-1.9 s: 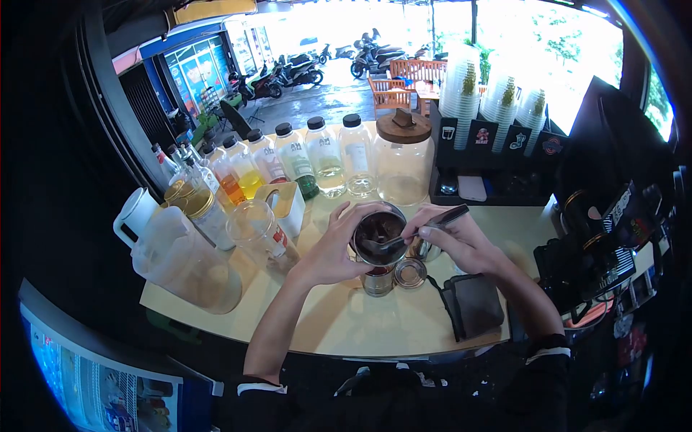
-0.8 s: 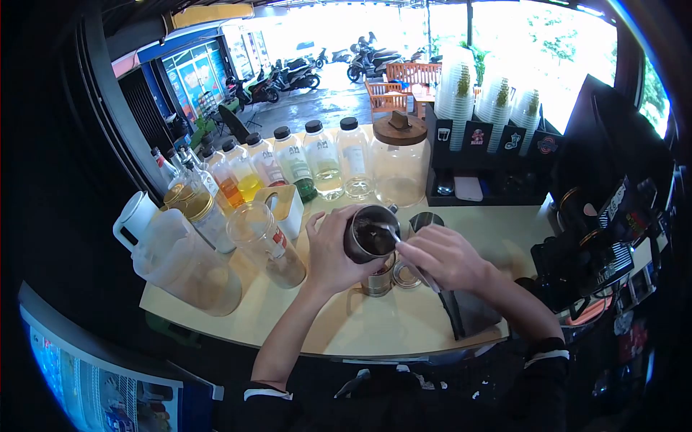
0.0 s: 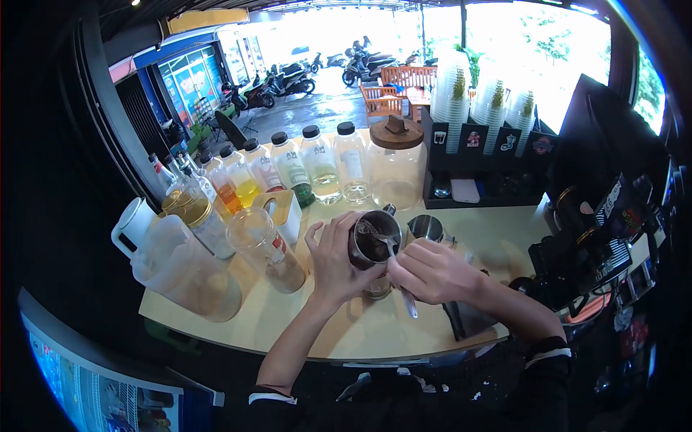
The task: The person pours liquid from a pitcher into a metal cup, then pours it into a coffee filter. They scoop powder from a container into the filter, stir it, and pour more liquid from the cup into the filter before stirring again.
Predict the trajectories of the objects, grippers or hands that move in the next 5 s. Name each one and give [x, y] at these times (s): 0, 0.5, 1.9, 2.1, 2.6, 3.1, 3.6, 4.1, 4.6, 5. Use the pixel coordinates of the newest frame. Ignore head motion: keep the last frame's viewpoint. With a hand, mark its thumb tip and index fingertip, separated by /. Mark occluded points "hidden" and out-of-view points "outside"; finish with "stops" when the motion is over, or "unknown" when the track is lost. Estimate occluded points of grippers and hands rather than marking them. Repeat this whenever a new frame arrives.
metal coffee drip filter: [374, 239] [374, 240] [375, 257] stops
metal spoon: [398, 270] [397, 265] [386, 254] [376, 244] [345, 225] [338, 225] [334, 225] [335, 228] stops
small steel pitcher: [425, 229] [425, 229] [425, 229] [425, 229] [425, 229] [435, 237] [427, 214] [405, 218] stops
left hand: [386, 259]/[361, 211] [389, 263]/[362, 211] [369, 255]/[373, 228] [368, 248]/[376, 237] [352, 226]/[346, 219] [345, 223]/[339, 217] [342, 223]/[335, 218] [345, 227]/[338, 222] stops
right hand: [401, 273]/[394, 257] [399, 275]/[383, 253] [385, 257]/[377, 244] [383, 256]/[377, 242] [444, 232]/[447, 235] [455, 218]/[453, 228] [439, 181]/[450, 190] [411, 187]/[427, 193] [405, 188]/[424, 192] [406, 189]/[423, 192]

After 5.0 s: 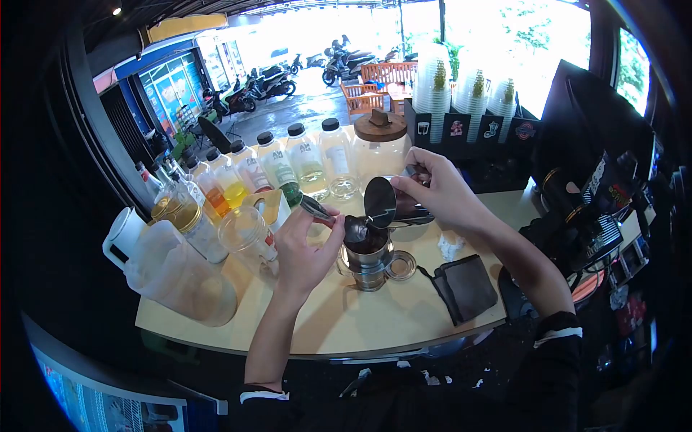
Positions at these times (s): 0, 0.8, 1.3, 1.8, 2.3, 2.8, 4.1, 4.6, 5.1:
metal spoon: [332, 218] [329, 220] [326, 221] [322, 224] [321, 226] [329, 224] [358, 237] [376, 221] [386, 250]
small steel pitcher: [397, 202] [391, 202] [398, 195] [389, 202] [383, 198] [404, 197] [412, 224] [409, 212] [409, 212]
left hand: [340, 216]/[333, 211] [334, 218]/[328, 213] [329, 217]/[324, 214] [324, 221]/[320, 220] [323, 223]/[318, 220] [330, 219]/[327, 218] [360, 231]/[358, 221] [372, 245]/[357, 212] [382, 257]/[359, 221]
right hand: [394, 177]/[411, 179] [388, 177]/[406, 176] [393, 169]/[407, 170] [386, 178]/[404, 176] [378, 176]/[396, 173] [399, 175]/[413, 177] [431, 214]/[436, 210] [399, 247]/[386, 232] [397, 283]/[386, 267]

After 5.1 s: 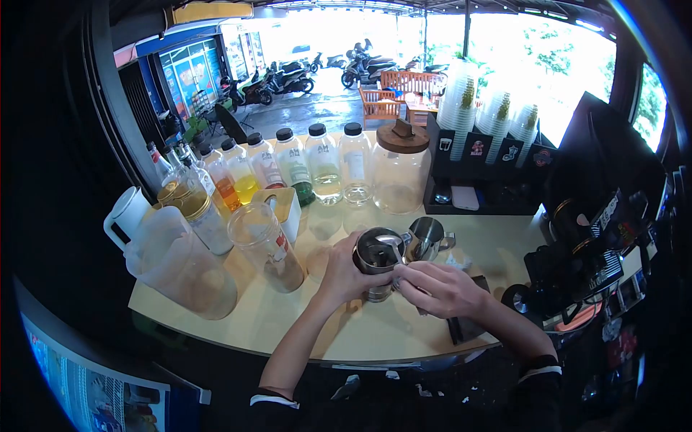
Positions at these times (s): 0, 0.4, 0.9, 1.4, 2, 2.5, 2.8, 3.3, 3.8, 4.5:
metal spoon: [402, 266] [395, 271] [401, 256] [400, 257] [400, 248] [406, 253] [408, 240] [417, 235] [420, 228] [422, 236]
left hand: [395, 271]/[376, 232] [391, 271]/[374, 232] [379, 279]/[377, 232] [388, 272]/[359, 230] [387, 266]/[361, 228] [380, 267]/[367, 219] [376, 270]/[370, 215] [375, 272]/[375, 211] [374, 272]/[381, 214] [371, 273]/[378, 216]
right hand: [409, 299]/[402, 283] [404, 293]/[394, 282] [411, 275]/[406, 265] [409, 274]/[405, 265] [407, 261]/[403, 253] [408, 262]/[404, 254] [416, 253]/[409, 247] [432, 231]/[421, 237] [441, 217]/[422, 221] [435, 224]/[416, 231]

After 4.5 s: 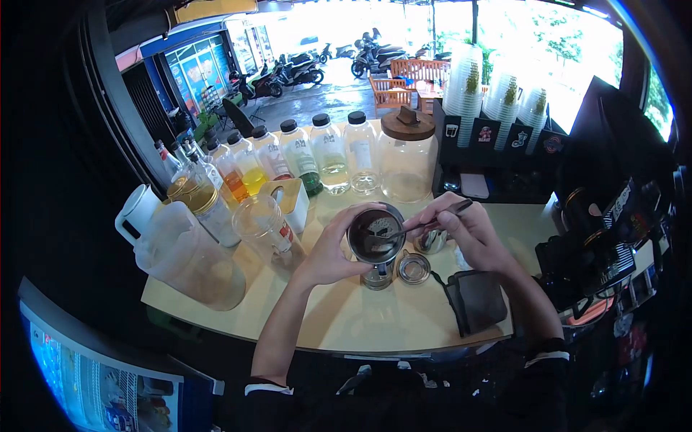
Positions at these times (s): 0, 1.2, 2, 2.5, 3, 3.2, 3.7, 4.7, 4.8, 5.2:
metal spoon: [422, 225] [413, 215] [404, 215] [409, 221] [403, 212] [401, 217] [400, 222] [401, 216] [406, 205] [396, 217]
left hand: [372, 263]/[379, 205] [383, 257]/[363, 205] [390, 256]/[353, 216] [390, 256]/[352, 215] [387, 256]/[356, 211] stops
right hand: [435, 213]/[415, 219] [422, 202]/[409, 215] [406, 203]/[396, 213] [409, 212]/[401, 223] [406, 197]/[399, 210] [404, 198]/[397, 213] [402, 211]/[395, 224] [405, 198]/[397, 213] [403, 197]/[396, 212] [398, 205]/[390, 216]

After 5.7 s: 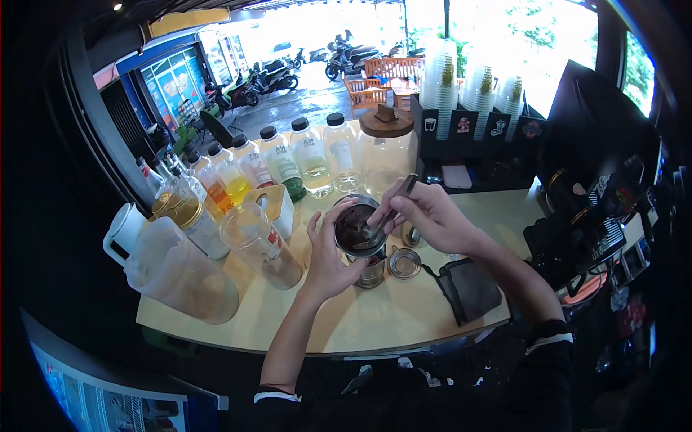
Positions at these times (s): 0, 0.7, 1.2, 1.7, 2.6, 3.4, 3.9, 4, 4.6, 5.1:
metal spoon: [389, 210] [464, 227] [418, 286] stops
small steel pitcher: [412, 233] [412, 233] [412, 233] [412, 233] [430, 208] [409, 173] [397, 178] [394, 180] [389, 183] [397, 178]
left hand: [369, 253]/[349, 201] [381, 252]/[349, 206] [385, 250]/[339, 215] [380, 250]/[343, 205] [388, 250]/[343, 212] stops
right hand: [395, 192]/[385, 206] [503, 220]/[495, 215] [418, 303]/[416, 294] [425, 286]/[423, 272] [444, 196]/[444, 204] [401, 149]/[412, 152] [385, 155]/[398, 155] [383, 158]/[397, 157] [376, 163]/[390, 160] [390, 155]/[404, 153]

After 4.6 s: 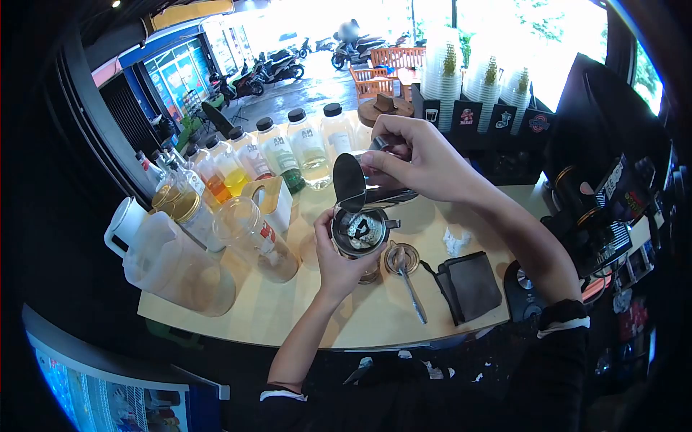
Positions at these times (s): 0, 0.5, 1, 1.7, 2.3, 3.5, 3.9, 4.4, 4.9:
metal coffee drip filter: [359, 230] [358, 228] [357, 228] [352, 226] [354, 229] [353, 226] [352, 230] [345, 228] [344, 221]
small steel pitcher: [372, 183] [382, 176] [377, 179] [389, 179] [385, 188] [395, 182] [383, 194] [388, 194] [425, 210]
left hand: [382, 243]/[336, 206] [384, 243]/[338, 206] [382, 241]/[339, 205] [376, 240]/[335, 203] [375, 244]/[339, 202] [370, 244]/[338, 200] [373, 240]/[335, 204] [369, 240]/[327, 204] [365, 235]/[326, 201]
right hand: [365, 158]/[382, 154] [381, 149]/[397, 147] [374, 153]/[389, 150] [387, 152]/[401, 151] [382, 166]/[401, 163] [392, 162]/[408, 156] [385, 176]/[406, 171] [391, 170]/[406, 171] [438, 185]/[444, 192]

